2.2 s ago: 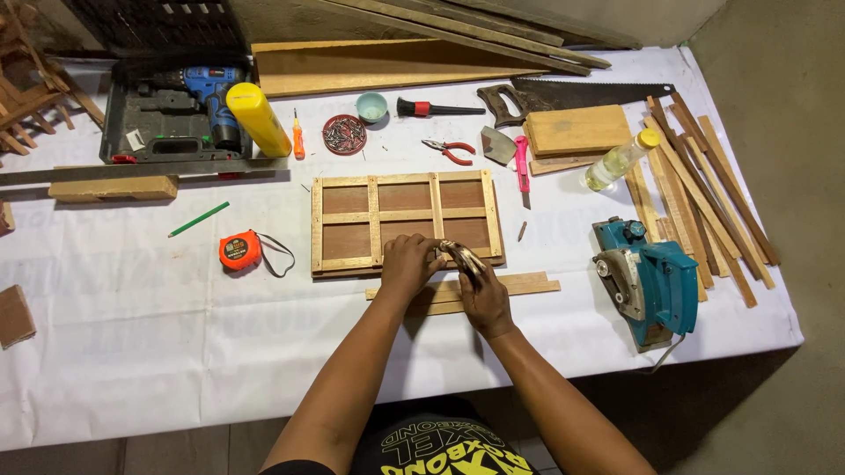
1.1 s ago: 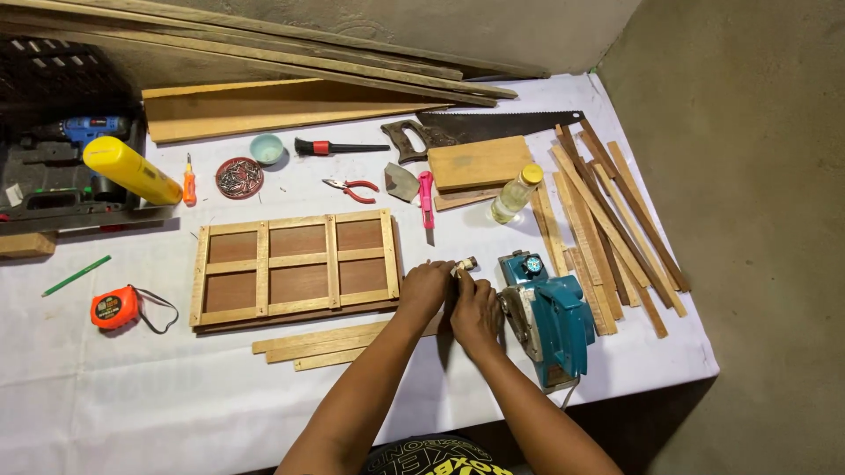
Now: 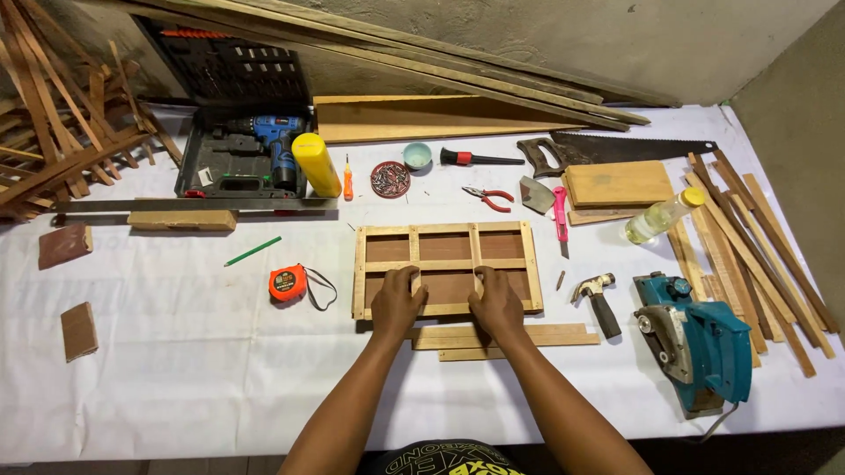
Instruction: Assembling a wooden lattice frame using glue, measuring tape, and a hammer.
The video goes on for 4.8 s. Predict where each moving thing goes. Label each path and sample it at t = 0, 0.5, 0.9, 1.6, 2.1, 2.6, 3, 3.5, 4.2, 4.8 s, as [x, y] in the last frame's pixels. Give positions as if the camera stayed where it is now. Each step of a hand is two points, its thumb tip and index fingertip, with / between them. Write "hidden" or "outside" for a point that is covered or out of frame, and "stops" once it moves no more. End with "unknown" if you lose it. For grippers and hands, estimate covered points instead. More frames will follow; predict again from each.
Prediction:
thin light wooden strip: [496, 331] [496, 331] [496, 331] [497, 340] [509, 322] [431, 268] [452, 258] stops
left hand: [425, 288]/[413, 269] [430, 292]/[421, 280] [498, 325]/[496, 313] [530, 345]/[536, 334] [497, 334]/[500, 324] [408, 276]/[411, 263] [412, 264]/[414, 252] stops
right hand: [472, 294]/[478, 270] [477, 296]/[479, 276] [498, 312]/[499, 302] [551, 346]/[550, 337] [511, 334]/[514, 322] [474, 276]/[477, 264] [488, 264]/[489, 251] [487, 256]/[487, 244] stops

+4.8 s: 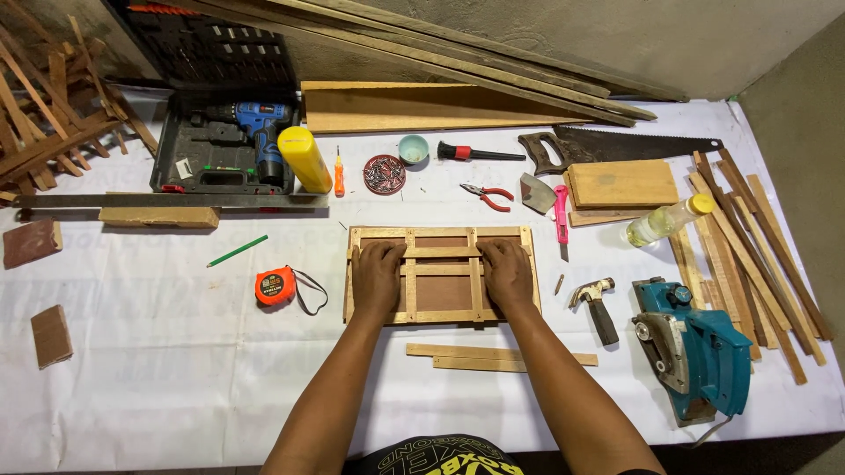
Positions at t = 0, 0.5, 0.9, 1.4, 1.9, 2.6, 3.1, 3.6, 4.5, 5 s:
thin light wooden strip: [440, 252] [439, 250] [440, 250] [440, 248] [440, 251] [435, 271] [437, 272] [435, 270] [429, 271] [428, 266]
left hand: [398, 262]/[402, 248] [399, 260]/[403, 246] [398, 262]/[404, 248] [412, 264]/[406, 241] [406, 260]/[408, 246] [406, 294]/[403, 277] [409, 300]/[413, 276] [411, 295]/[413, 279] [404, 294]/[404, 278] [395, 281]/[400, 266]

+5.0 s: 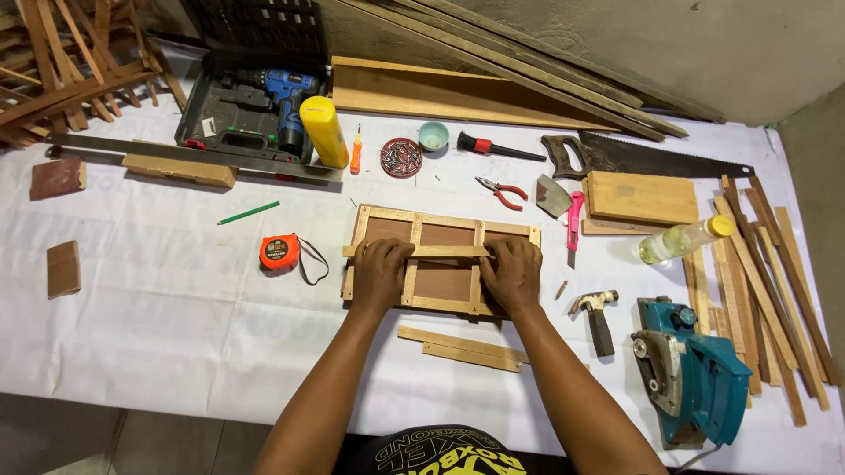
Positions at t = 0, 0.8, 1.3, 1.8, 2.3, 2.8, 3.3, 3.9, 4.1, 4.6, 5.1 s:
thin light wooden strip: [436, 251] [440, 258] [448, 245] [449, 238] [448, 237] [449, 237] [439, 252] [446, 305] [451, 332] [458, 350] [451, 353]
left hand: [401, 262]/[409, 248] [403, 251]/[410, 240] [414, 248]/[418, 237] [411, 242]/[416, 230] [411, 240]/[416, 228] [409, 241]/[415, 230] [394, 252]/[399, 238] [398, 309]/[405, 300] [403, 343]/[410, 333] [422, 347]/[420, 335] [415, 274]/[397, 248]
right hand: [482, 259]/[488, 245] [479, 282]/[484, 269] [501, 256]/[498, 243] [499, 249]/[495, 236] [498, 247]/[494, 233] [499, 247]/[494, 233] [482, 267]/[482, 250] [496, 322]/[495, 306] [503, 350]/[503, 335] [513, 355]/[515, 338] [462, 289]/[481, 268]

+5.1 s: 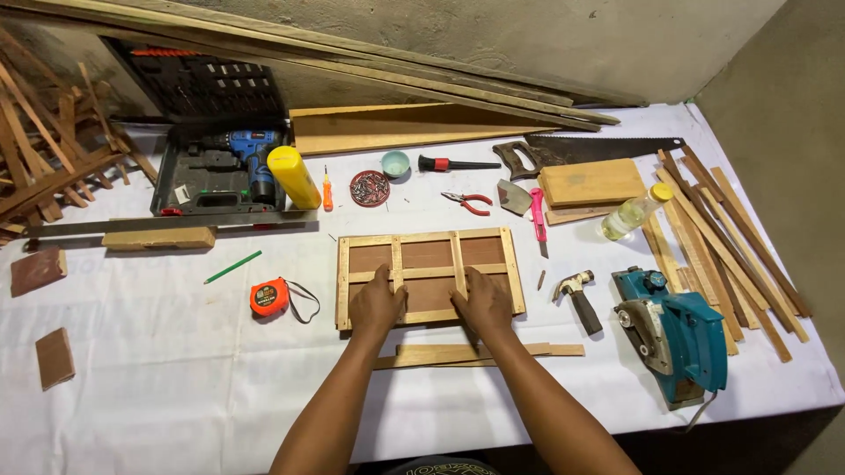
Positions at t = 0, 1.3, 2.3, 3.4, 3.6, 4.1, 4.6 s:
wooden lattice frame: [428, 273] [429, 272] [424, 268] [143, 310] [101, 324] [3, 344] outside
left hand: [405, 287]/[383, 265] [397, 279]/[385, 266] [375, 278]/[373, 263] [83, 354]/[59, 337] [40, 369]/[13, 354] outside outside
right hand: [452, 292]/[466, 269] [456, 280]/[469, 261] [471, 273]/[469, 258] [201, 290]/[189, 277] [157, 293]/[145, 282] [67, 308]/[54, 298] outside

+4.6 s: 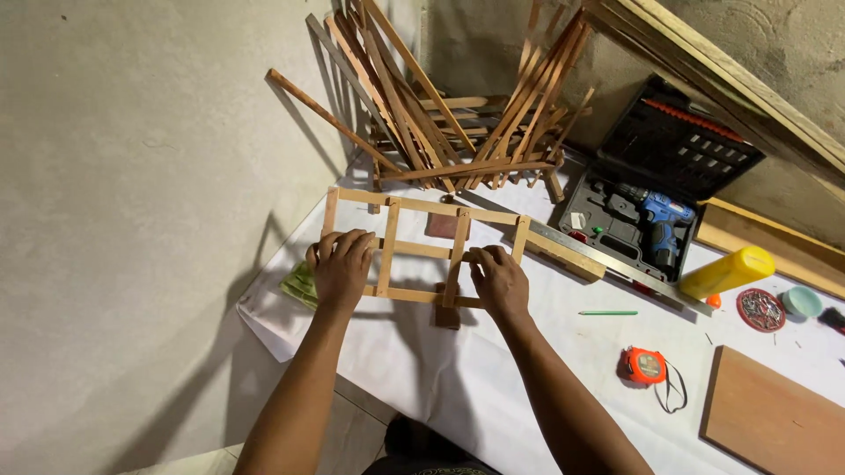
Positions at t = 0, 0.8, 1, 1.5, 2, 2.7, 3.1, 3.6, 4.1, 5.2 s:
wooden lattice frame: [422, 249] [361, 190] [361, 173] [370, 178] [370, 180] [432, 262] stops
left hand: [370, 251]/[368, 233] [332, 190]/[327, 172] [315, 186]/[305, 165] [317, 181]/[304, 158] [320, 192]/[304, 165] [443, 281]/[444, 258] [530, 327]/[538, 307] [642, 400]/[658, 383] outside/[800, 457] [823, 397]/[811, 390]
right hand: [473, 261]/[470, 250] [398, 234]/[402, 223] [388, 231]/[393, 220] [378, 228]/[388, 220] [383, 229]/[393, 222] [464, 285]/[474, 278] [554, 334]/[563, 326] [672, 411]/[684, 408] outside [827, 402]/[830, 399]

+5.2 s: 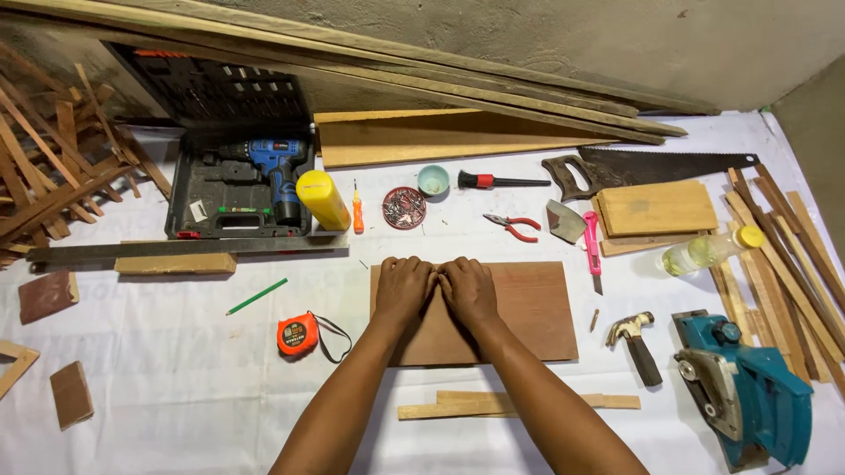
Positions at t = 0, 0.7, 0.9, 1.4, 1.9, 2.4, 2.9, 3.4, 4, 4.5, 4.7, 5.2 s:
thin light wooden strip: [495, 408] [495, 408] [495, 408] [495, 408] [491, 398] [489, 371] [471, 306] [467, 299] [468, 298] [479, 290] stops
orange tape measure: [297, 334] [297, 334] [297, 334] [297, 334] [297, 334] [297, 334] [297, 334] [297, 334] [297, 334] [297, 334] [297, 334] [280, 322]
left hand: [435, 274]/[429, 272] [411, 217]/[405, 211] [409, 227]/[404, 212] [477, 333]/[474, 314] [548, 429]/[546, 407] [530, 410]/[533, 396] [482, 324]/[482, 319] [479, 310]/[478, 306] [471, 321]/[468, 306] [357, 326]/[355, 310] [299, 330]/[299, 312] [269, 328]/[270, 312]
right hand: [440, 277]/[443, 272] [414, 217]/[413, 206] [414, 228]/[414, 214] [484, 323]/[484, 316] [559, 424]/[561, 406] [564, 409]/[563, 394] [531, 328]/[531, 314] [522, 309]/[520, 297] [502, 322]/[504, 301] [359, 333]/[361, 313] [305, 336]/[306, 313] [271, 343]/[275, 305]

